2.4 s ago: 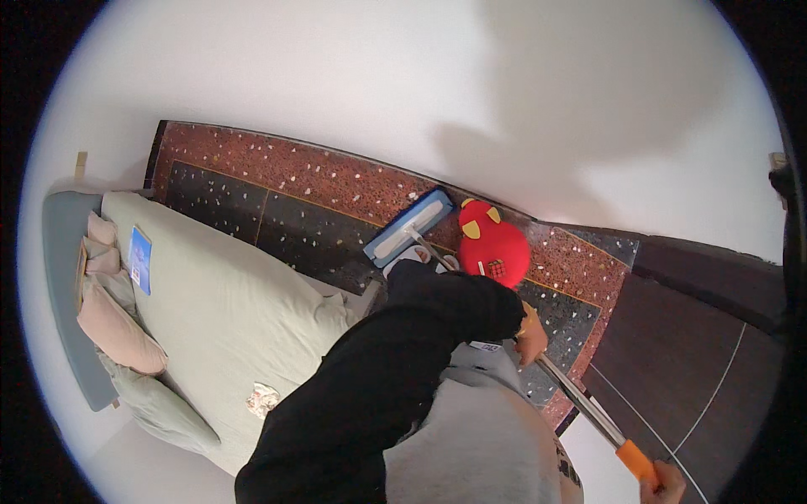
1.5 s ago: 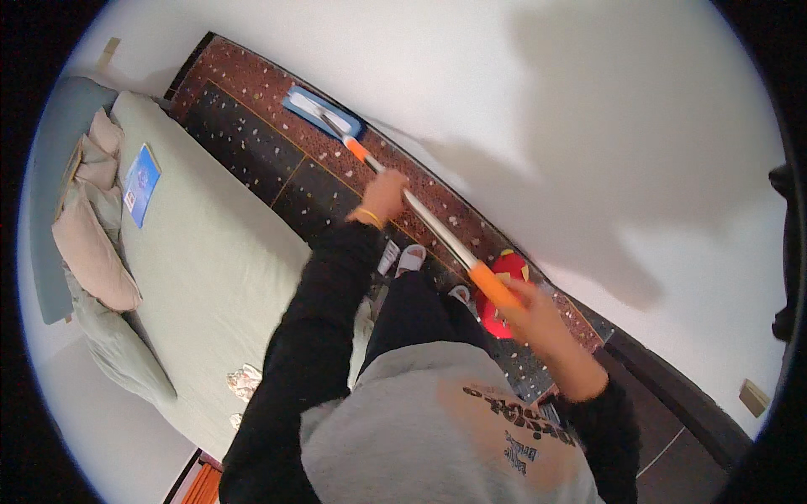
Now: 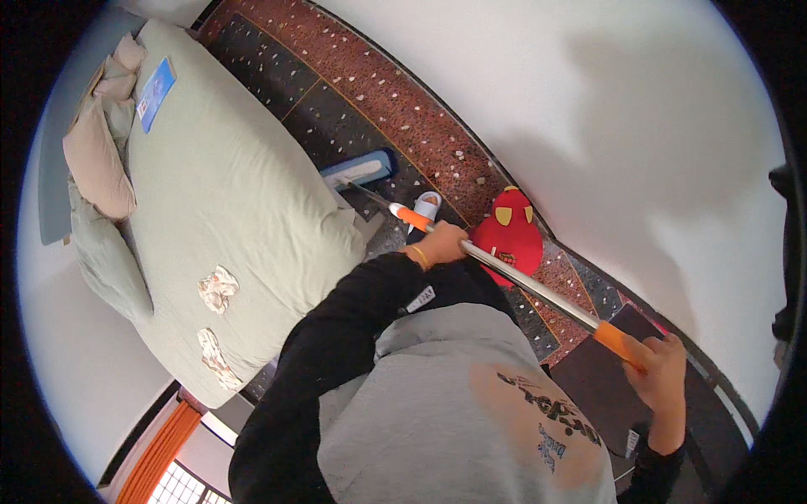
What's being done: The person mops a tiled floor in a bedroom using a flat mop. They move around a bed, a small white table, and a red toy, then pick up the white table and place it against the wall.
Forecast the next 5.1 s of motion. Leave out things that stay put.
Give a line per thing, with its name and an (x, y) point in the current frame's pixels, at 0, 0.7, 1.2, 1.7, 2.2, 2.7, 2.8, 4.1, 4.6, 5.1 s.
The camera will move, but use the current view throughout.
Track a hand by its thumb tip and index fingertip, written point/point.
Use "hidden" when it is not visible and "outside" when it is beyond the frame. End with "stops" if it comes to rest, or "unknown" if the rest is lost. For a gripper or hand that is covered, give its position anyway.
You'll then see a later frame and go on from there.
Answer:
flat mop with orange grips and blue head: (422, 224) (464, 248) (512, 268) (466, 273) (408, 317) (425, 356) (448, 360) (310, 365) (329, 369) (354, 354)
left hand: (465, 252)/(460, 248) (509, 284)/(503, 272) (549, 295)/(547, 284) (528, 277)/(520, 267) (422, 299)/(417, 293) (412, 326)/(409, 322) (433, 328)/(431, 324) (295, 386)/(294, 381) (304, 376)/(307, 376) (328, 347)/(319, 340)
right hand: (632, 362)/(633, 341) (664, 413)/(667, 400) (649, 461)/(659, 450) (722, 439)/(728, 422) (590, 378)/(585, 356) (577, 418)/(566, 407) (605, 415)/(601, 403) (518, 289)/(518, 287) (574, 319)/(574, 313) (580, 356)/(579, 361)

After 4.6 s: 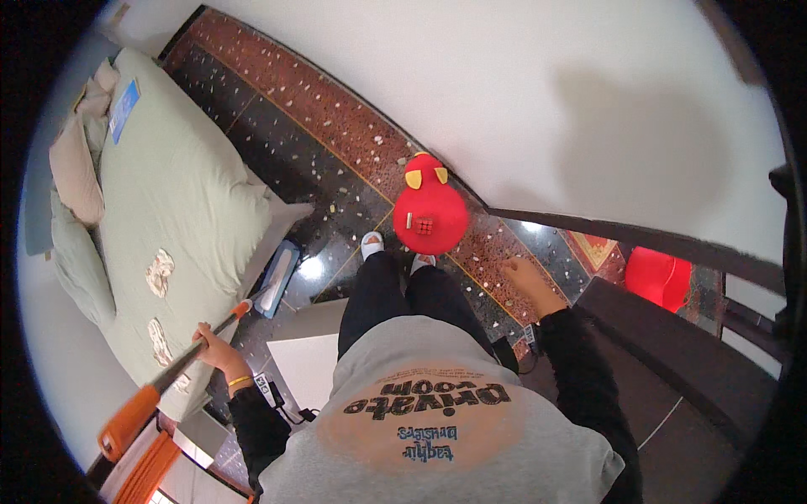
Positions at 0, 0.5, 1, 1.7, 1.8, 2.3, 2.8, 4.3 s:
flat mop with orange grips and blue head: (227, 323) (239, 298) (239, 293) (214, 336) (210, 339) (196, 324) (199, 344) (194, 356)
silver twin-bell alarm clock: hidden hidden (445, 186) (445, 186) (445, 186) (445, 186) (445, 186) (444, 213)
left hand: (201, 324)/(206, 328) (209, 280)/(206, 276) (211, 273)/(209, 270) (180, 344)/(183, 342) (179, 351)/(183, 348) (168, 332)/(172, 334) (172, 362)/(170, 359) (161, 369)/(166, 370)
right hand: (504, 270)/(505, 266) (534, 325)/(535, 331) (506, 336)/(506, 333) (506, 254)/(503, 258) (492, 238)/(488, 241) (455, 183)/(453, 186) (437, 178)/(439, 182) (474, 224)/(471, 218)

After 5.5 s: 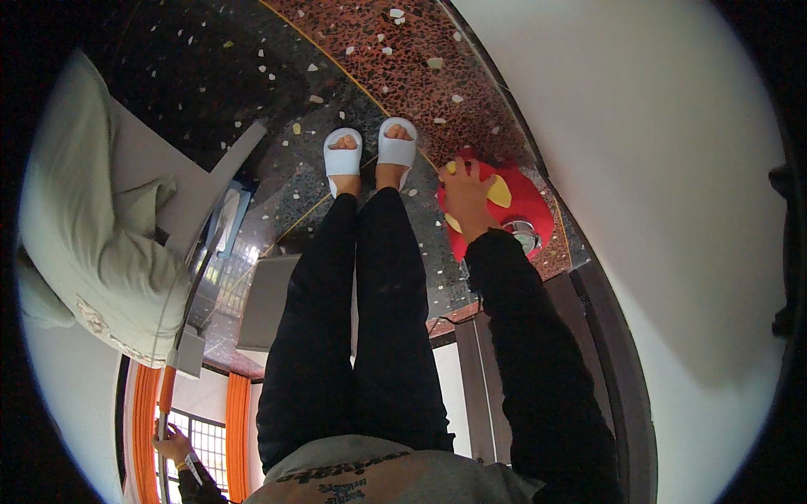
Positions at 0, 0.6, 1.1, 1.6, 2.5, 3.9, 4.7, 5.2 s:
flat mop with orange grips and blue head: (169, 378) (166, 368) (162, 378) (159, 370) (369, 502) outside (505, 448) (505, 421)
red plush animal stool: (502, 208) (531, 247) (550, 253) (538, 253) stops
left hand: (155, 431)/(156, 420) (152, 426)/(150, 425) (153, 419)/(148, 420) (152, 381)/(152, 376) (357, 384)/(349, 381) (457, 396)/(450, 391) (476, 393)/(479, 385) (475, 411)/(475, 401)
right hand: (452, 190)/(447, 172) (512, 230)/(511, 216) (506, 241)/(511, 220) (392, 404)/(413, 342) outside outside outside outside/(485, 500)

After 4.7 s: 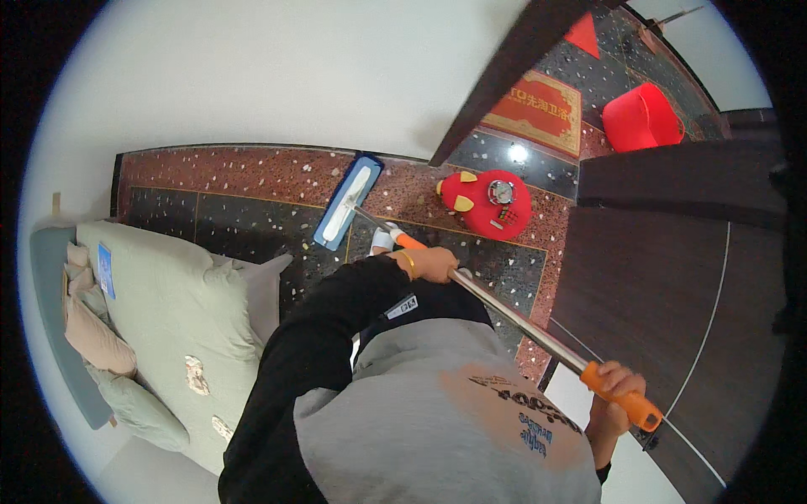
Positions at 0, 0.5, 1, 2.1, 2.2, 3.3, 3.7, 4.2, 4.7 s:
flat mop with orange grips and blue head: (456, 275) (480, 277) (440, 226) (484, 263) (488, 264) (354, 327) (425, 295) (505, 272) (524, 303)
left hand: (445, 281)/(446, 277) (499, 322)/(498, 318) (476, 264)/(482, 260) (519, 261)/(513, 252) (525, 261)/(519, 252) (373, 308)/(364, 309) (433, 262)/(421, 275) (489, 236)/(481, 246) (503, 250)/(497, 258)
right hand: (612, 409)/(617, 392) (627, 446)/(627, 440) (634, 359)/(632, 359) (700, 313)/(697, 298) (707, 305)/(703, 292) (469, 325)/(452, 320) (617, 306)/(614, 298) (685, 279)/(688, 275) (713, 312)/(712, 285)

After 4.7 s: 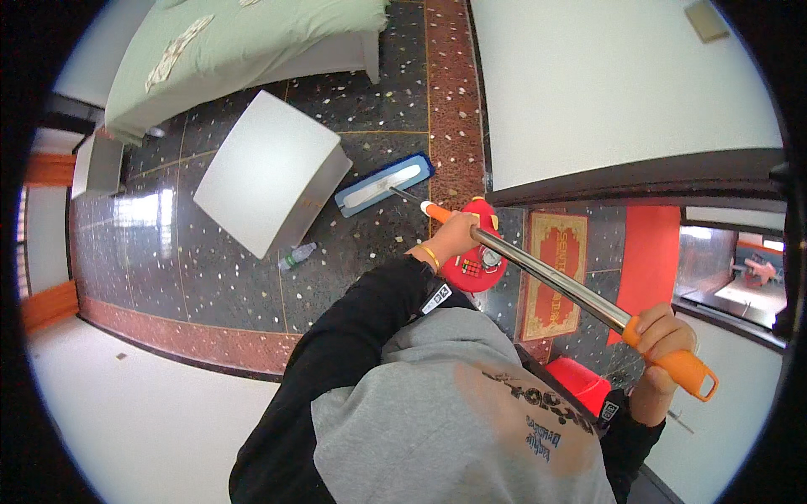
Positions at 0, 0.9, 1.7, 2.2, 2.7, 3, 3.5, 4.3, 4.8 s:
flat mop with orange grips and blue head: (479, 236) (359, 232) (564, 171) (501, 193) (361, 253) (366, 315) (429, 311) (498, 237) (478, 261)
clear plastic water bottle: (296, 257) (296, 257) (298, 286) (294, 293) (304, 282) (316, 225) (426, 271) (666, 256) (695, 139)
left hand: (479, 237)/(471, 233) (307, 316)/(300, 307) (326, 284)/(321, 278) (308, 294)/(307, 296) (309, 325)/(313, 294) (312, 328)/(322, 272) (443, 327)/(471, 308) (496, 197)/(491, 165) (461, 299)/(423, 291)
right hand: (646, 376)/(653, 359) (528, 206)/(533, 230) (725, 162)/(712, 141) (648, 131)/(634, 139) (416, 266)/(418, 274) (354, 333)/(366, 310) (445, 323)/(462, 296) (663, 254)/(669, 254) (695, 140)/(701, 148)

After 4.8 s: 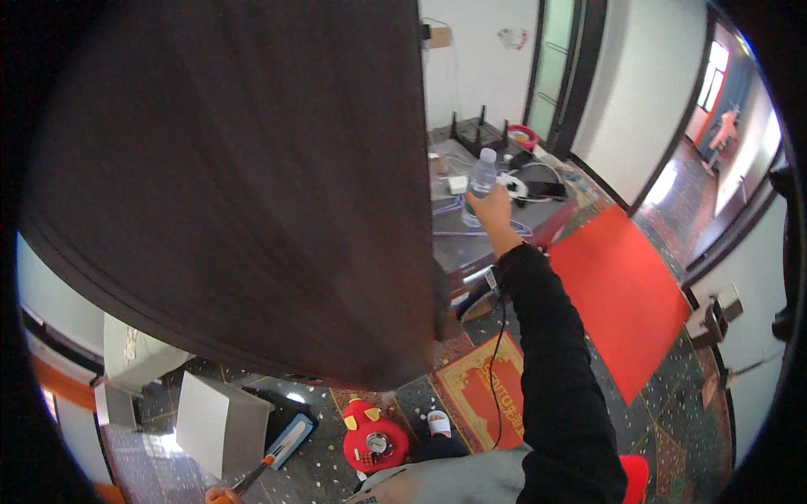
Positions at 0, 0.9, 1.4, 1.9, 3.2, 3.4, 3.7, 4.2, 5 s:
flat mop with orange grips and blue head: (256, 472) (231, 474) (203, 471) (192, 477) (263, 366) (258, 338) (240, 279) (216, 208) (219, 156)
left hand: (224, 492)/(216, 488) (234, 474)/(228, 476) (204, 464)/(201, 466) (193, 473)/(189, 475) (307, 393)/(309, 390) (297, 380)/(299, 373) (273, 319)/(273, 309) (242, 222)/(241, 217) (234, 166)/(232, 163)
right hand: (468, 196)/(491, 189) (542, 226)/(538, 217) unknown

